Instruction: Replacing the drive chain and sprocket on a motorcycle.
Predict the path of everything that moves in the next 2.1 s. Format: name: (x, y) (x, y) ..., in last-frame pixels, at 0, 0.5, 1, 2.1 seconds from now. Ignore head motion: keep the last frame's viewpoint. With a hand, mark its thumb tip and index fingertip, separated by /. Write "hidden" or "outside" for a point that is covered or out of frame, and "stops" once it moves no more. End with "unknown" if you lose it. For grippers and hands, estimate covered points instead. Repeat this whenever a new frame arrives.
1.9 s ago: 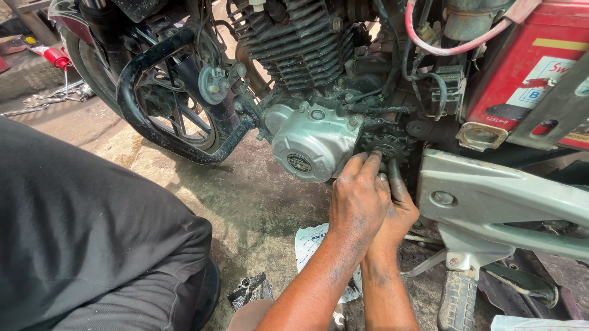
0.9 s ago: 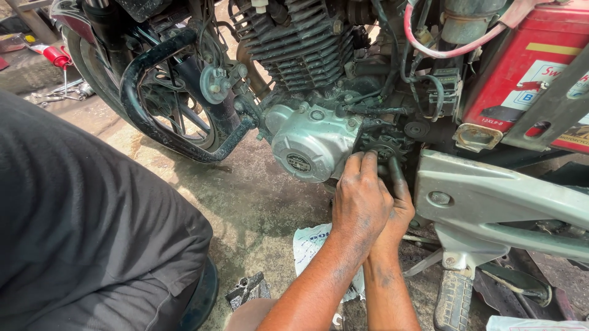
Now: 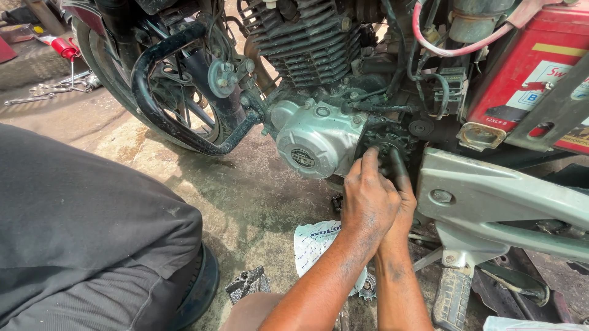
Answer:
left hand: (380, 179)/(374, 151) (379, 181)/(382, 148) (382, 180)/(387, 149) (329, 284)/(330, 234)
right hand: (375, 177)/(389, 152) (379, 179)/(393, 160) (379, 179)/(392, 160) (298, 322)/(297, 305)

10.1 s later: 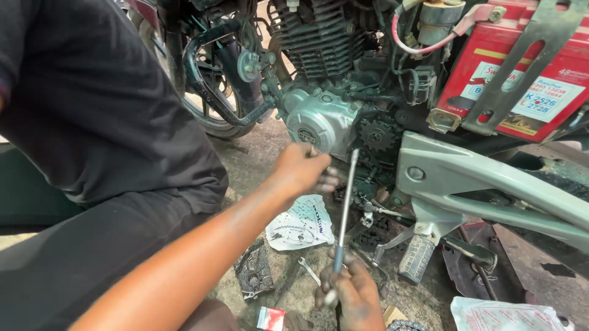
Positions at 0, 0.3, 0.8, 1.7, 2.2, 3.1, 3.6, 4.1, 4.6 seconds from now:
T-handle socket wrench: (345, 219) (333, 230) (340, 237) (347, 229) (342, 216) (327, 197) (329, 196) (332, 203) (335, 208)
small steel bolt: (311, 151) (330, 136) (332, 148) hidden hidden hidden hidden hidden hidden
left hand: (328, 164)/(326, 171) (328, 146)/(331, 146) (329, 145)/(333, 143) (377, 152)/(374, 146) (375, 150)/(371, 143) (352, 174)/(343, 175) (355, 181)/(349, 183) (361, 189)/(348, 191) (362, 185)/(353, 192)
right hand: (333, 277)/(327, 257) (340, 302)/(333, 273) (350, 296)/(341, 275) (340, 260)/(324, 241) (332, 243)/(318, 222) (308, 210)/(300, 211) (311, 213)/(302, 218) (316, 217)/(306, 213) (323, 217)/(310, 208)

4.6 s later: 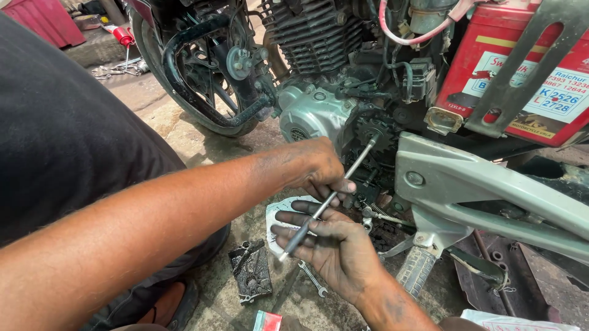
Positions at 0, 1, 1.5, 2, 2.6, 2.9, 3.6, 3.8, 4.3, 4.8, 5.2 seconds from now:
T-handle socket wrench: (322, 210) (326, 219) (327, 217) (328, 208) (327, 221) (314, 236) (309, 239) (315, 238) (327, 221) (321, 218) (311, 210)
small steel bolt: hidden hidden (260, 239) (256, 236) (271, 175) (279, 168) (300, 147) (321, 149) (362, 140) hidden hidden
left hand: (353, 185)/(344, 192) (279, 270)/(276, 263) (249, 253)/(251, 250) (247, 255)/(248, 253) (278, 189)/(276, 183) (294, 155)/(301, 160) (295, 146)/(305, 146) (321, 146)/(327, 149) (363, 152)/(360, 137) (359, 152)/(357, 139) (352, 157)/(343, 165)
right hand: (306, 221)/(294, 209) (311, 233)/(304, 212) (313, 232)/(307, 214) (313, 229)/(309, 212) (308, 240)/(305, 230) (299, 271)/(294, 258) (303, 284)/(290, 266) (303, 274)/(290, 255) (313, 232)/(304, 217) (306, 223)/(297, 219) (296, 225)/(285, 211)

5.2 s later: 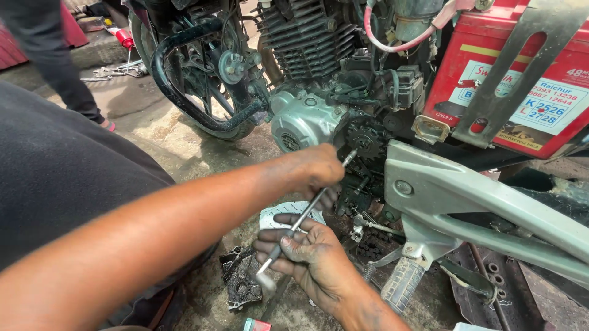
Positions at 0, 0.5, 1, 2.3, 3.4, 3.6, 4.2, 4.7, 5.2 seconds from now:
T-handle socket wrench: (301, 221) (297, 211) (299, 211) (299, 211) (301, 213) (303, 212) (313, 216) (307, 209) (308, 210)
left hand: (343, 168)/(334, 176) (339, 184)/(328, 187) (340, 191)/(325, 189) (342, 182)/(333, 191) (346, 179)/(339, 189) (343, 187)/(322, 180) (352, 181)/(332, 181) (352, 178)/(338, 185) (240, 222)/(287, 237)
right hand: (284, 236)/(275, 222) (280, 222)/(275, 220) (281, 224)/(276, 223) (283, 229)/(276, 214) (291, 225)/(283, 206) (284, 223)/(280, 221) (292, 218)/(289, 220) (298, 214)/(286, 218) (299, 216)/(291, 222)

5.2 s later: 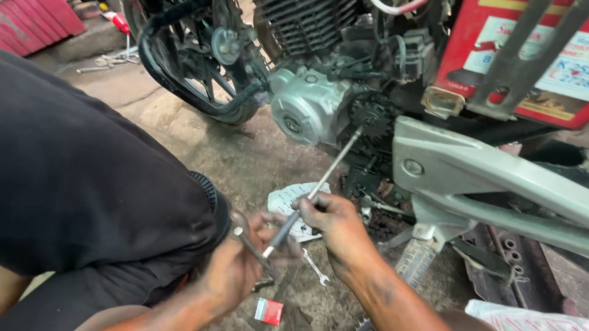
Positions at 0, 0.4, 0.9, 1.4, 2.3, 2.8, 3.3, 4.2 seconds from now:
T-handle socket wrench: (310, 197) (315, 201) (313, 203) (297, 205) (300, 199) (296, 197) (294, 196) (319, 204)
left hand: (237, 213)/(289, 226) (305, 262)/(281, 245) (258, 228)/(271, 229) (247, 223)/(254, 232) (226, 211)/(237, 217) (225, 198)/(224, 214) (219, 195)/(219, 211) (232, 211)/(235, 228)
right hand: (301, 203)/(294, 209) (306, 208)/(299, 216) (307, 204)/(297, 208) (246, 260)/(267, 255) (252, 238)/(266, 249) (258, 234)/(271, 246) (263, 237)/(271, 243) (281, 266)/(298, 240)

